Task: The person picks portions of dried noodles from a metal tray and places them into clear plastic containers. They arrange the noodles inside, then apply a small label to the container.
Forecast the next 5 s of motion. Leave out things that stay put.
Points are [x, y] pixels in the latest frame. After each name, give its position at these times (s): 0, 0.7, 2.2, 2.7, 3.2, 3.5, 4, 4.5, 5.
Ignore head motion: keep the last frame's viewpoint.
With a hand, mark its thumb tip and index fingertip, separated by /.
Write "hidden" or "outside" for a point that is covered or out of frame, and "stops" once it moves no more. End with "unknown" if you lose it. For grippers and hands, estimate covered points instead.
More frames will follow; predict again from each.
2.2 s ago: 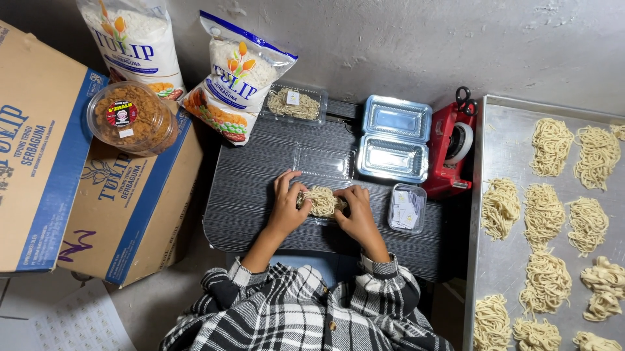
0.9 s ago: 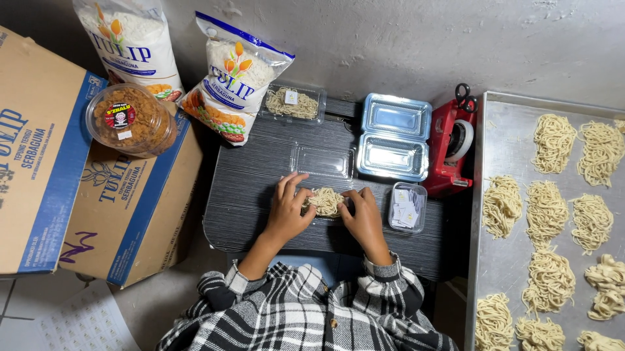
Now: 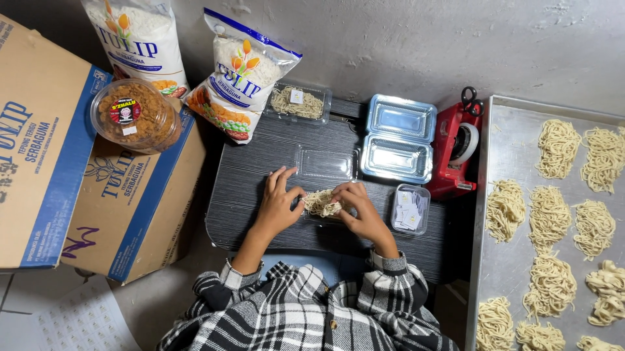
left hand: [301, 204]/[302, 198] [315, 199]/[307, 195] [312, 194]/[311, 192] [319, 193]/[318, 187] [313, 200]/[307, 197] [309, 197]/[305, 193] [309, 200]/[306, 194] stops
right hand: [333, 214]/[331, 205] [323, 212]/[321, 198] [339, 210]/[337, 200] [344, 203]/[346, 195] [337, 224]/[337, 219] [348, 207]/[350, 200] [348, 201]/[349, 200] [337, 207]/[335, 197] [320, 215]/[319, 205]

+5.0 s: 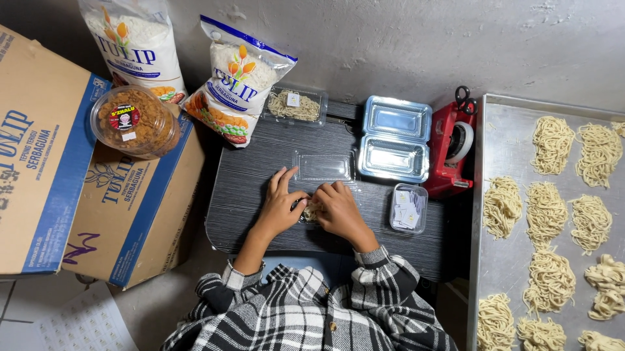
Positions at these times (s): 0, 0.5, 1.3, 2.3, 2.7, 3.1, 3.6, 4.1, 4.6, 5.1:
portion of dried noodles: [312, 209] [311, 211] [316, 206] [315, 204] [316, 204] [324, 206] [324, 206] [324, 205] [323, 207] [330, 203]
left hand: [305, 202]/[306, 199] [307, 204]/[306, 203] [305, 201]/[303, 200] [307, 204]/[301, 204] [305, 201]/[299, 201] [315, 209]/[308, 197] [314, 200]/[307, 196] [314, 199]/[305, 200] [313, 199]/[304, 201] [325, 204]/[324, 180]
right hand: [318, 216]/[317, 206] [318, 216]/[319, 210] [322, 210]/[326, 206] [314, 220]/[315, 211] [316, 222]/[319, 218] [348, 211]/[348, 201] [339, 215]/[342, 206] [327, 213]/[339, 201] [329, 216]/[333, 202] [336, 202]/[340, 190]

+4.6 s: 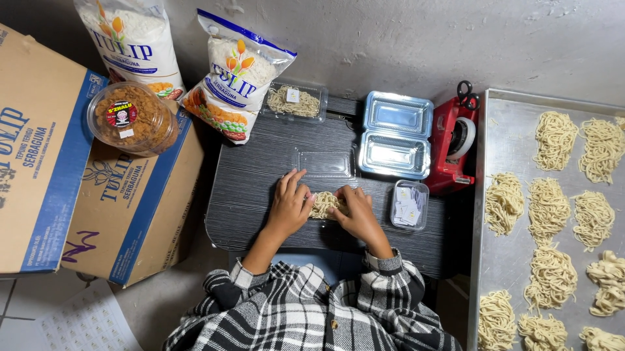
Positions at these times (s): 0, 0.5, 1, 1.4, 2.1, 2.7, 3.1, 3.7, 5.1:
portion of dried noodles: [324, 205] [331, 200] [330, 199] [331, 203] [324, 203] [320, 203] [325, 201] [320, 198] [320, 186]
left hand: [315, 196]/[306, 198] [326, 201]/[325, 177] [328, 200]/[325, 186] [327, 204]/[323, 192] [299, 182]/[295, 173] [300, 185]/[289, 159] [296, 186]/[289, 162] [286, 178]/[292, 167] [296, 188]/[287, 171]
right hand: [330, 214]/[335, 200] [338, 199]/[342, 187] [346, 195]/[350, 183] [341, 200]/[346, 188] [346, 206]/[338, 200] [334, 204]/[327, 198] [357, 188]/[358, 178] [351, 189]/[349, 170] [344, 199]/[352, 188]

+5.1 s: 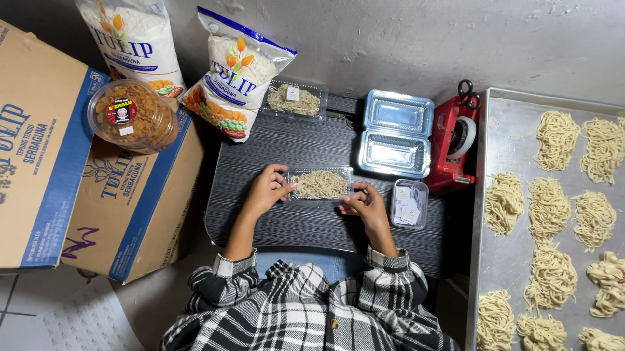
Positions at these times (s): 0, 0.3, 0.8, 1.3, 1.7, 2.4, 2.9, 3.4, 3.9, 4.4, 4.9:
right hand: [343, 197]/[351, 187] [343, 197]/[352, 187] [443, 196]/[441, 195] [399, 220]/[438, 199] [388, 211]/[434, 202] [461, 178]/[462, 177] [463, 174]/[466, 176] [464, 175]/[467, 174] [465, 181]/[471, 180] [463, 186]/[461, 195] [464, 188]/[462, 197]

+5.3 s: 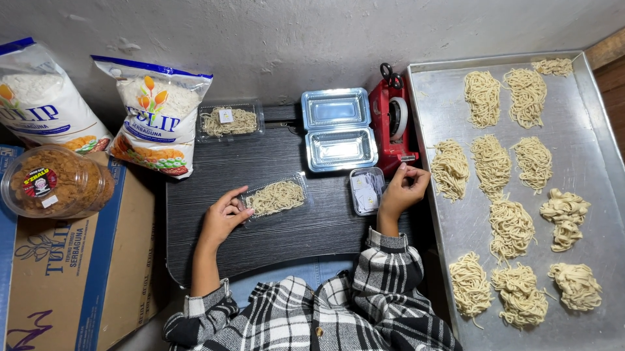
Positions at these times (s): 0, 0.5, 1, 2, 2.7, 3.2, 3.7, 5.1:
piece of clear tape: [404, 164] [405, 162] [405, 163] [402, 167] [316, 184] [312, 182] [312, 181] [316, 192]
right hand: [406, 164]/[407, 177] [408, 165]/[409, 178] [408, 166]/[409, 179] [404, 169]/[407, 176] [315, 196]/[314, 185] [311, 193]/[312, 182] [310, 194]/[310, 182] [321, 190]/[321, 190]

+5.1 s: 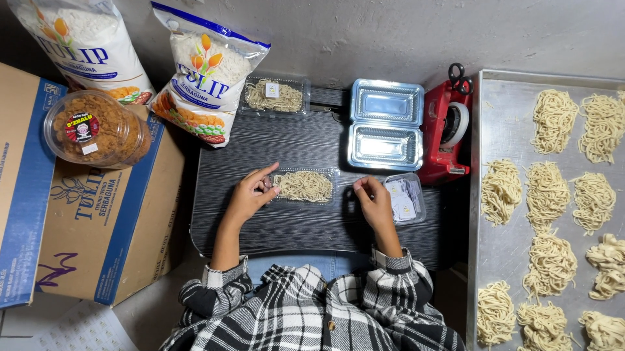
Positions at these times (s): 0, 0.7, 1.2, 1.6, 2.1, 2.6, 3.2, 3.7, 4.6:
piece of clear tape: [351, 186] [341, 189] [339, 189] [336, 188] [337, 185] [339, 184] hidden hidden hidden
right hand: [356, 185]/[356, 185] [342, 189]/[340, 190] [341, 189]/[339, 189] [337, 189]/[337, 190] [340, 186]/[339, 191] [343, 184]/[340, 191] [343, 185]/[340, 190] [382, 183]/[380, 181] [457, 162]/[459, 163]

